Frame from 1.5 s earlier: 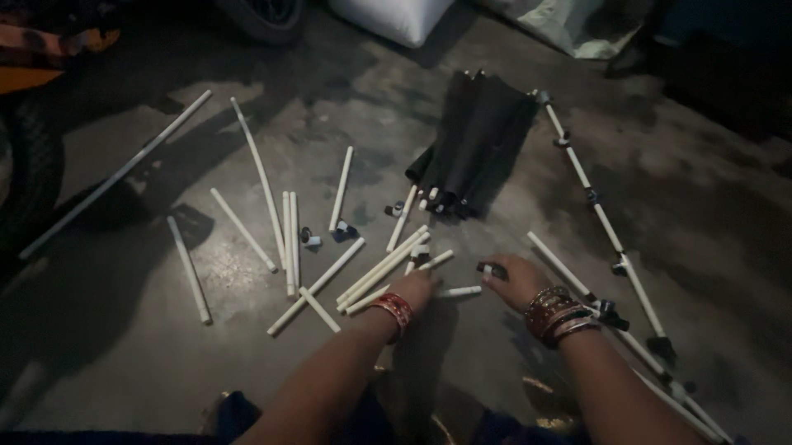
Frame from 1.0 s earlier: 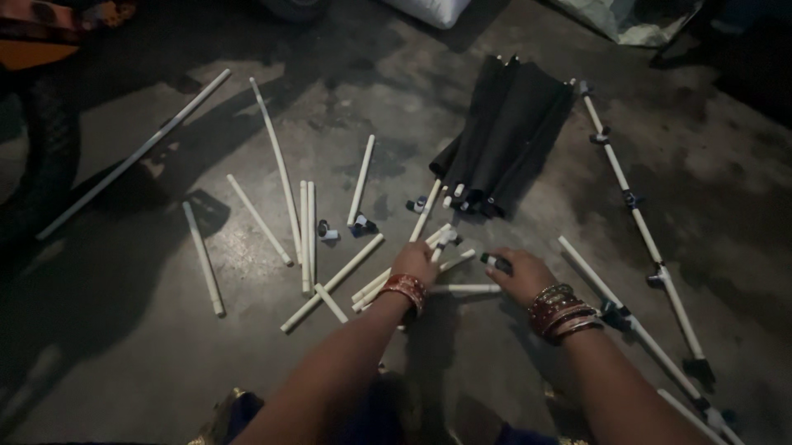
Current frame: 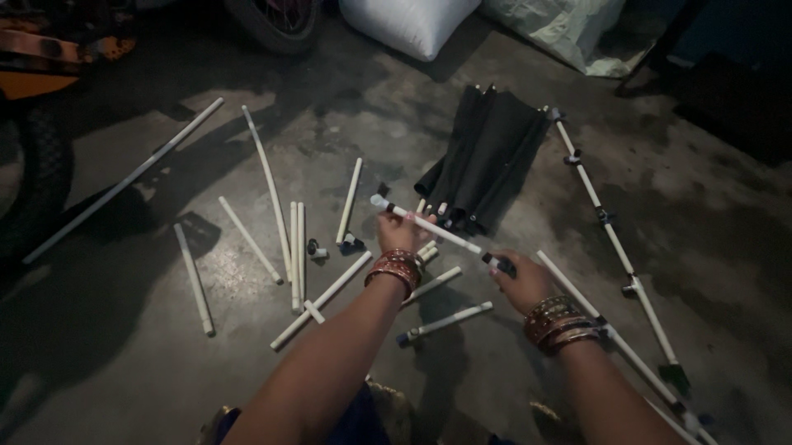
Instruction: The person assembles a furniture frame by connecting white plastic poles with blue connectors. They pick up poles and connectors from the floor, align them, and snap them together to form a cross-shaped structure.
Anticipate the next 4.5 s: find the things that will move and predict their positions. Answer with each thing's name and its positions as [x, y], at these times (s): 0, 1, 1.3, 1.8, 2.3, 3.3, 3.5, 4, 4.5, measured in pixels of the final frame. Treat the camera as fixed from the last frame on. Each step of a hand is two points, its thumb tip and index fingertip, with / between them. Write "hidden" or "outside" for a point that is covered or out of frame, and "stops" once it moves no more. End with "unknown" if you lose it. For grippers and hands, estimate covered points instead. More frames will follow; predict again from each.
white pole with dark connectors at both ends: [505, 266] [588, 303] [518, 267] [527, 274] [530, 281] [536, 301] [539, 305] [522, 279] [532, 287]
white pole with white connector: [433, 229] [452, 235] [455, 230] [463, 236] [468, 249] [496, 267] [459, 234] [417, 265] [414, 275]
white pole with blue connector: [448, 321] [448, 321] [448, 321] [448, 321] [448, 321] [448, 321] [448, 321] [448, 321] [464, 317]
left hand: [412, 213]/[402, 210] [435, 220]/[428, 214] [440, 213]/[436, 206] [423, 204]/[418, 197] [435, 220]/[426, 206] [473, 236]/[462, 218] [427, 202]/[412, 200] [382, 252]/[370, 236] [430, 302]/[435, 301]
right hand: [492, 272]/[494, 256] [496, 264]/[505, 260] [490, 268]/[497, 272] [503, 274]/[506, 276] [508, 287]/[510, 279] [521, 309]/[523, 300] [526, 311]/[529, 301] [518, 293]/[510, 273] [520, 297]/[524, 274]

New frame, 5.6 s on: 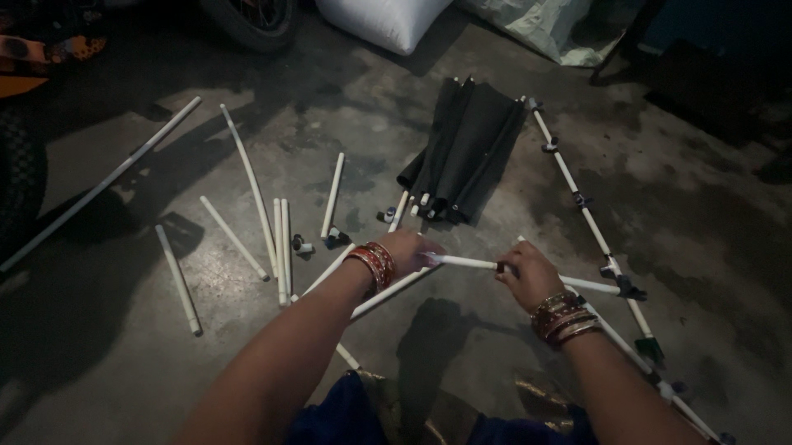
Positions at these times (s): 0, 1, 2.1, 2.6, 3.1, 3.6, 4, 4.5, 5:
white pole with dark connectors at both ends: [577, 282] [589, 304] [570, 305] [564, 306] [560, 307] [573, 310] [510, 263] [524, 257] [548, 257]
white pole with white connector: [397, 264] [397, 264] [397, 264] [397, 264] [397, 264] [397, 264] [420, 252] [462, 254] [488, 261]
white pole with blue connector: [464, 262] [466, 237] [447, 256] [445, 258] [444, 259] [454, 255] [464, 236] [486, 214] [518, 210]
left hand: [431, 264]/[441, 255] [434, 213]/[438, 194] [297, 240]/[299, 238] [338, 253]/[337, 228] [346, 244]/[344, 238] [373, 270]/[374, 261] [395, 259]/[393, 257] [427, 247]/[432, 242] [397, 237]/[398, 238]
right hand: [496, 277]/[499, 268] [500, 265]/[503, 259] [478, 276]/[487, 274] [474, 278]/[487, 279] [472, 278]/[484, 281] [482, 276]/[492, 278] [487, 265]/[498, 273] [501, 252]/[507, 260] [523, 252]/[531, 263]

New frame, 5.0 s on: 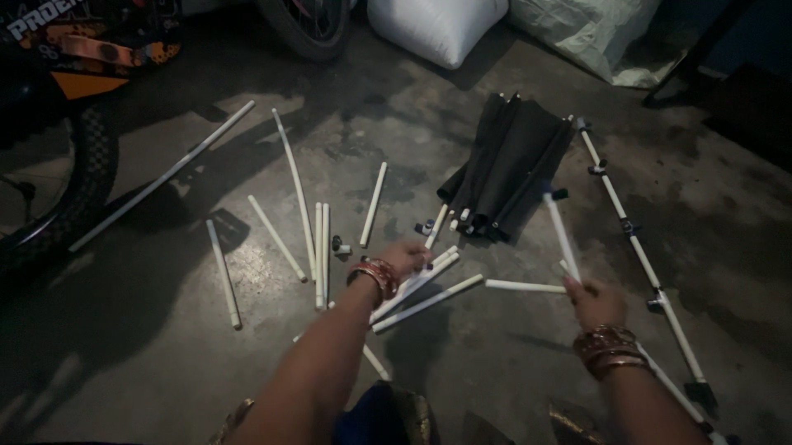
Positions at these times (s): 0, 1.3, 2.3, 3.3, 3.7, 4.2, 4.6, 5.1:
white pole with dark connectors at both ends: [590, 289] [570, 305] [638, 356] [639, 374] [659, 400] [665, 416] [661, 408] [661, 406]
white pole with blue connector: [562, 237] [524, 268] [502, 292] [505, 300] [513, 307] [535, 304] stops
short white pole: hidden [449, 224] [431, 256] [426, 250] [443, 262] [474, 274] stops
white and black connector: [340, 247] [340, 247] [340, 247] [340, 247] [340, 247] [340, 247] [356, 247] [375, 246]
left hand: [433, 254]/[433, 254] [415, 231]/[426, 226] [415, 242]/[411, 251] [401, 215]/[403, 216] [413, 222]/[417, 225] [444, 231]/[447, 235] [344, 250]/[346, 234] [365, 243]/[367, 237]
right hand: [564, 281]/[571, 294] [544, 303]/[551, 302] [532, 316]/[541, 318] [532, 327]/[542, 330] [514, 321]/[523, 314] [513, 304]/[515, 304] stops

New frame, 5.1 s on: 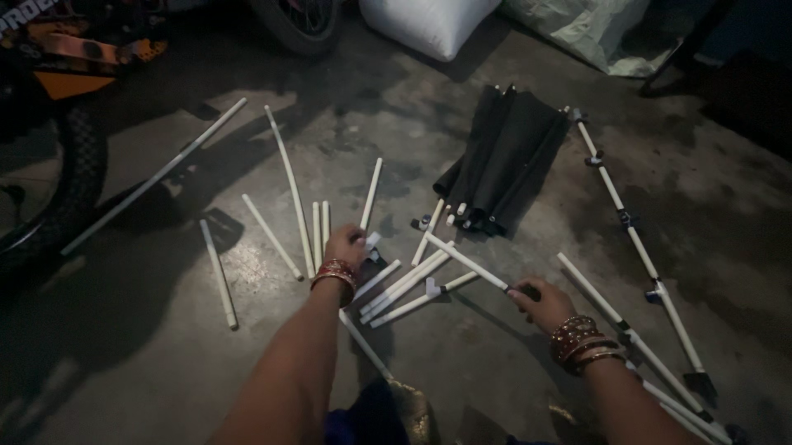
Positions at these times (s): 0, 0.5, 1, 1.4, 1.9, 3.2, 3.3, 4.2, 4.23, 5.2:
white pole with dark connectors at both ends: [658, 394] [657, 396] [665, 405] [672, 399] stops
short white pole: [468, 262] [471, 260] [477, 256] [484, 254] [483, 255] [482, 252] [476, 253] [483, 253] stops
white and black connector: [370, 241] [423, 227] [434, 217] [442, 221] [443, 225] [443, 218] [431, 225] [446, 219] stops
left hand: [361, 239]/[363, 232] [420, 232]/[423, 225] [433, 226]/[426, 216] [447, 233]/[439, 209] [439, 217]/[441, 212] [427, 211]/[430, 207] [428, 209]/[427, 215] [426, 211]/[428, 211] [426, 211]/[428, 210] [395, 275]/[398, 267]
right hand: [510, 295]/[514, 295] [511, 293]/[515, 294] [517, 291]/[521, 292] [523, 288]/[531, 290] [521, 286]/[529, 288] stops

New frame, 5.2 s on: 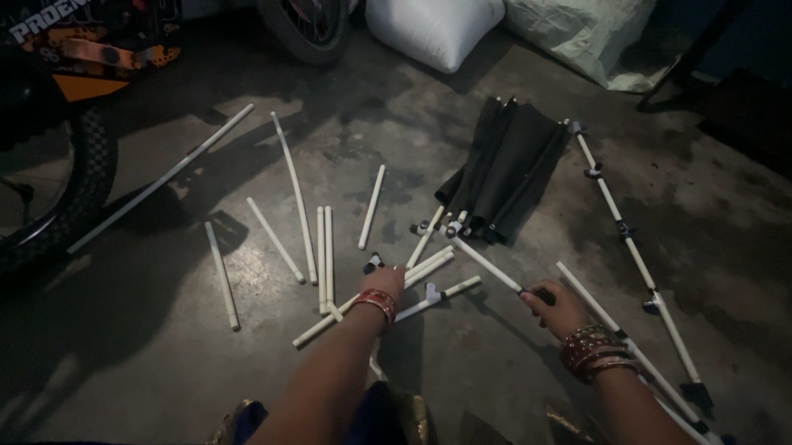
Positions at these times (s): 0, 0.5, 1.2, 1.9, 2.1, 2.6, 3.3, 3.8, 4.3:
white pole with dark connectors at both ends: [672, 414] [675, 415] [664, 408] [654, 402] [659, 403] [661, 405] [668, 411] hidden hidden
plain white pole: [322, 260] [322, 260] [322, 260] [359, 249] [354, 250] [345, 249] [329, 274] stops
plain white pole: [329, 257] [329, 257] [329, 257] [366, 246] [349, 271] stops
white pole with sliding connector: [428, 303] [428, 303] [428, 303] [428, 303] [428, 303] [428, 303] [428, 303] [430, 295] [448, 288]
left hand: [398, 283]/[401, 274] [386, 272]/[385, 263] [362, 267]/[365, 258] [352, 278]/[338, 270] [342, 271]/[337, 272] [341, 266]/[333, 258] [393, 286]/[399, 275] [412, 298]/[419, 293] [433, 297]/[444, 295]

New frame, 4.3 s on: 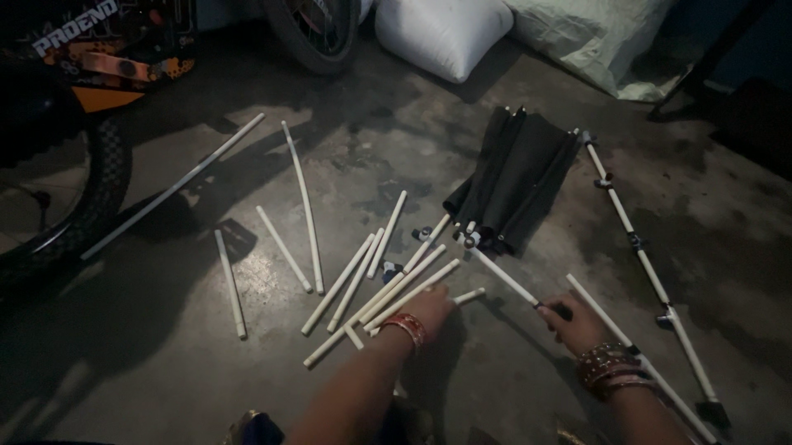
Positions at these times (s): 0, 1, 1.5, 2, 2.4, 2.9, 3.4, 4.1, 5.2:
white pole with dark connectors at both ends: hidden hidden outside [720, 443] [746, 361] [777, 359] [766, 352] [757, 292] [660, 250]
white pole with blue connector: [561, 310] [554, 310] [547, 313] [574, 336] [598, 303] [617, 304] [613, 302] [610, 270] [549, 247]
short white pole: [506, 277] [498, 277] [491, 282] [490, 280] [486, 263] [507, 268] [510, 269] [498, 255] [451, 246]
white and black connector: [471, 241] [462, 239] [441, 248] [438, 247] [432, 244] [457, 252] [460, 255] [446, 247] [394, 247]
left hand: [440, 309]/[451, 307] [377, 284]/[383, 275] [455, 248]/[445, 240] [458, 248]/[445, 241] [455, 244]/[433, 237] [482, 251]/[460, 243] [481, 254]/[454, 251] [465, 242]/[461, 240] [416, 238]/[393, 241]
right hand: [540, 310]/[544, 313] [531, 308]/[538, 312] [528, 314]/[534, 309] [552, 324]/[582, 281] outside outside outside [774, 422]/outside [685, 412]/[682, 401]

